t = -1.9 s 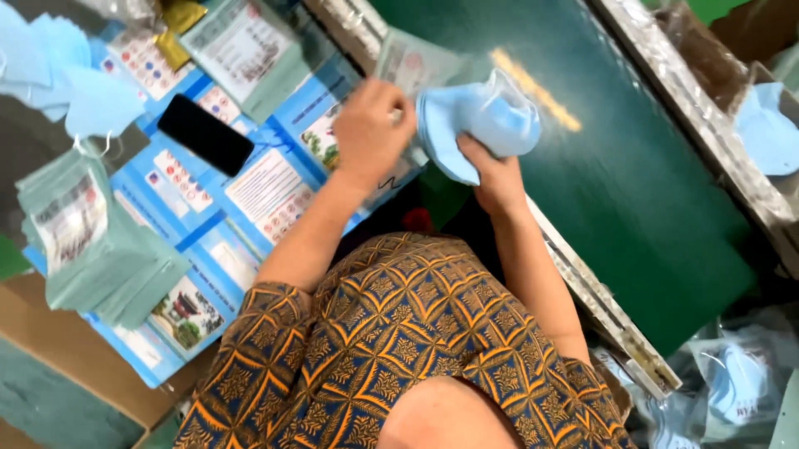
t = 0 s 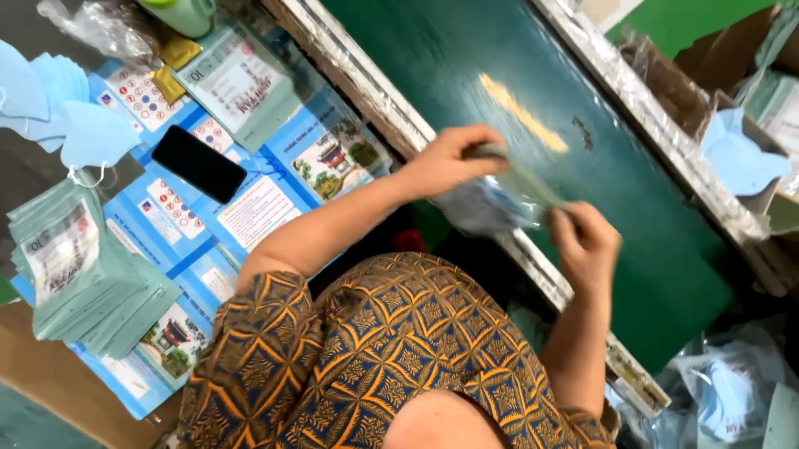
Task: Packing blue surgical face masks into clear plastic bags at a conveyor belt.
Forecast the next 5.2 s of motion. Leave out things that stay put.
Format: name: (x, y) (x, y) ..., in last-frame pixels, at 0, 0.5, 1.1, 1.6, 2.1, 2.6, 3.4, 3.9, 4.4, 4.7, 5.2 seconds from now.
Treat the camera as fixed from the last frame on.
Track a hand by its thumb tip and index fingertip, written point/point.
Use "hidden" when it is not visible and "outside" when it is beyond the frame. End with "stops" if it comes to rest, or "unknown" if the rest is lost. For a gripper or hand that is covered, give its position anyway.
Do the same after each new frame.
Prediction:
stack of blue face masks: (489, 206) hidden hidden (708, 387) stops
printed green and clear plastic bag: (499, 197) (764, 268) (732, 336) (706, 390) stops
stack of blue face masks: hidden outside outside (586, 152) (560, 183) (573, 176) (587, 180) (584, 176) (577, 160) (530, 163) (531, 159)
printed green and clear plastic bag: (237, 85) (237, 85) (237, 85) (237, 85) (237, 85) (237, 85) (237, 85) (237, 85) (233, 72) (325, 67) (459, 148)
right hand: (561, 212)/(562, 209) (695, 224)/(699, 223) (531, 144)/(550, 114) (554, 181)/(562, 158) (531, 204)/(546, 175) (527, 209)/(555, 173) (531, 202)/(588, 170) (560, 190)/(568, 165) (565, 179)/(550, 170) (516, 177)/(506, 166) (510, 172)/(511, 159)

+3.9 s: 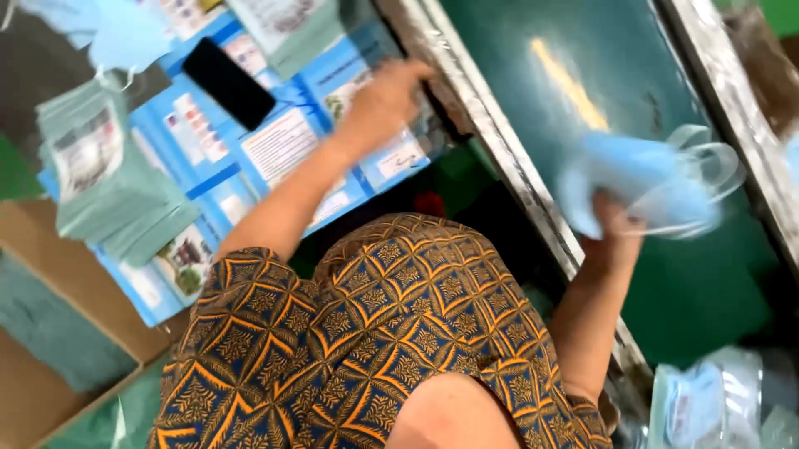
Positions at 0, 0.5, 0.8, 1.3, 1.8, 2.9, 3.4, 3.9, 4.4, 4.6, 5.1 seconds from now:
stack of blue face masks: (639, 185) (635, 166) (585, 162) (597, 162) (527, 231) (554, 179) (786, 350) hidden hidden hidden hidden
printed green and clear plastic bag: (287, 22) (283, 10) (386, 19) (531, 138) (508, 217) (523, 152) (796, 334) hidden hidden hidden hidden
left hand: (412, 104)/(426, 73) (286, 43)/(286, 43) (381, 72)/(378, 68) (532, 203)/(521, 202) (544, 185)/(545, 179) (482, 89)/(484, 87) (515, 95)/(523, 80) (518, 69)/(518, 60) (529, 59)/(530, 52) stops
right hand: (607, 193)/(622, 167) (616, 182)/(601, 169) (562, 171)/(554, 156) (557, 165)/(561, 150) (517, 228)/(512, 208) (631, 198)/(634, 200) (778, 356)/(792, 355) (562, 108)/(564, 105) (537, 106)/(542, 105) (547, 102)/(550, 102) (546, 105)/(549, 106)

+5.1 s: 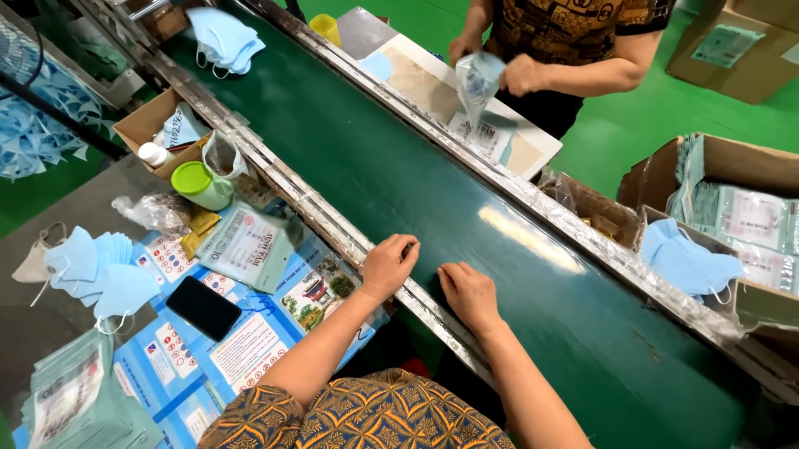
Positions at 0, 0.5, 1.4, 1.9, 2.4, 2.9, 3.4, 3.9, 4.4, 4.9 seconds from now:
stack of blue face masks: (226, 40) (226, 40) (274, 74) (320, 94) (434, 226) (439, 253) (463, 270) (459, 314) (491, 266) (420, 270)
printed green and clear plastic bag: (247, 244) (247, 244) (247, 244) (247, 244) (247, 244) (247, 244) (247, 244) (247, 244) (223, 244) (305, 220)
left hand: (417, 245)/(414, 244) (416, 245)/(412, 244) (282, 79)/(249, 52) (354, 155)/(329, 101) (429, 243)/(444, 240) (427, 297)/(425, 222) (453, 310)/(460, 258) (411, 308)/(430, 286) (259, 265)/(258, 262) (324, 259)/(319, 261)
right hand: (440, 272)/(444, 272) (438, 273)/(441, 272) (442, 266)/(442, 263) (441, 270)/(441, 267) (446, 273)/(474, 236) (423, 274)/(451, 237) (442, 298)/(485, 250) (447, 313)/(439, 290) (456, 271)/(464, 252) (399, 282)/(401, 269)

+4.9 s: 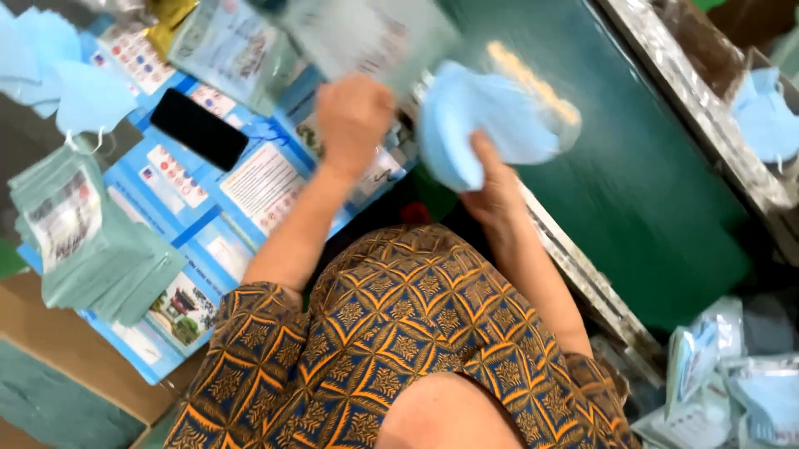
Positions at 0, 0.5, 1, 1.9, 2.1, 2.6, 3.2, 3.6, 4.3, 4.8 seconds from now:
stack of blue face masks: (487, 122) (503, 118) (443, 183) (424, 142) (477, 170) (784, 376) stops
printed green and clear plastic bag: (371, 37) (425, 126) (448, 174) (429, 128) (489, 155) (780, 369) stops
left hand: (384, 98)/(380, 100) (478, 161)/(466, 161) (469, 149)/(466, 144) (410, 95)/(408, 87) (464, 115)/(463, 105) (454, 64)/(461, 56) (471, 89)/(468, 88) (463, 81)/(460, 77) (450, 75)/(446, 70) (450, 76)/(445, 71)
right hand: (476, 138)/(470, 120) (494, 132)/(495, 118) (455, 201)/(462, 184) (561, 162)/(565, 163) (559, 175)/(569, 147) (654, 223)/(726, 215) (548, 109)/(561, 107) (564, 101)/(574, 104) (573, 102)/(581, 107) (574, 99)/(582, 105)

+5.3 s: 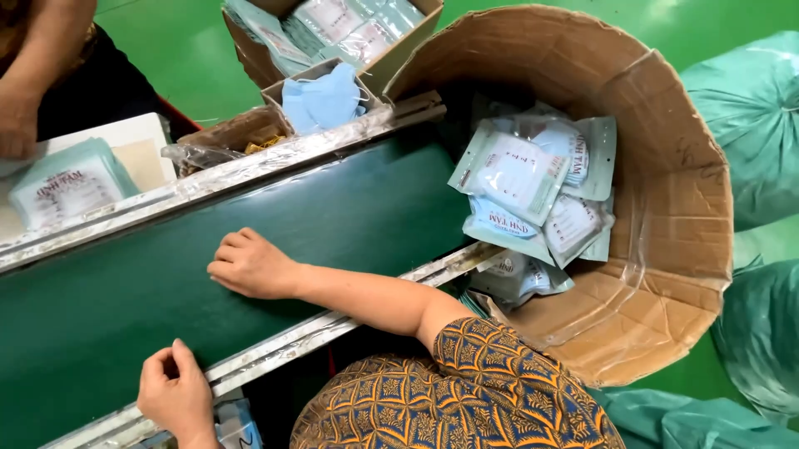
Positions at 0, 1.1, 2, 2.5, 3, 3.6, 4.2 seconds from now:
stack of blue face masks: hidden hidden hidden hidden outside (202, 310) (188, 330)
left hand: (178, 345)/(179, 357) (174, 343)/(177, 359) (39, 385)/(24, 386) unknown
right hand: (217, 281)/(218, 273) (214, 281)/(216, 274) (214, 276)/(210, 272) (198, 280)/(191, 275) (204, 281)/(196, 276) (223, 314)/(200, 301) (226, 351)/(200, 303)

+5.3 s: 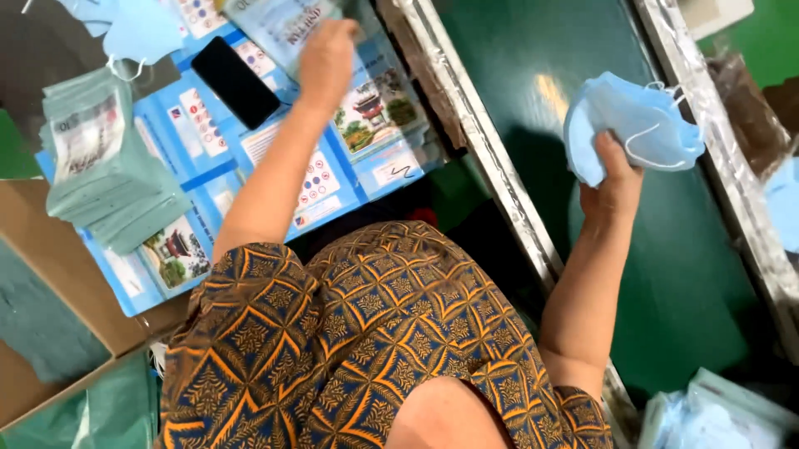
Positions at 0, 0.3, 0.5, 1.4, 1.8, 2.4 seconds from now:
stack of blue face masks: (628, 127) (617, 127) (623, 124) (568, 135) (469, 180) (429, 149)
printed green and clear plastic bag: (285, 27) (280, 20) (278, 23) (489, 164) (477, 178) (468, 128)
left hand: (348, 48)/(357, 31) (304, 58)/(306, 55) (302, 41)/(297, 45) (491, 109)/(487, 100) (499, 154)/(502, 144) (441, 99)/(440, 88)
right hand: (602, 136)/(613, 115) (591, 135)/(603, 113) (609, 129)/(611, 119) (541, 159)/(547, 139) (491, 191)/(501, 183) (542, 149)/(545, 151)

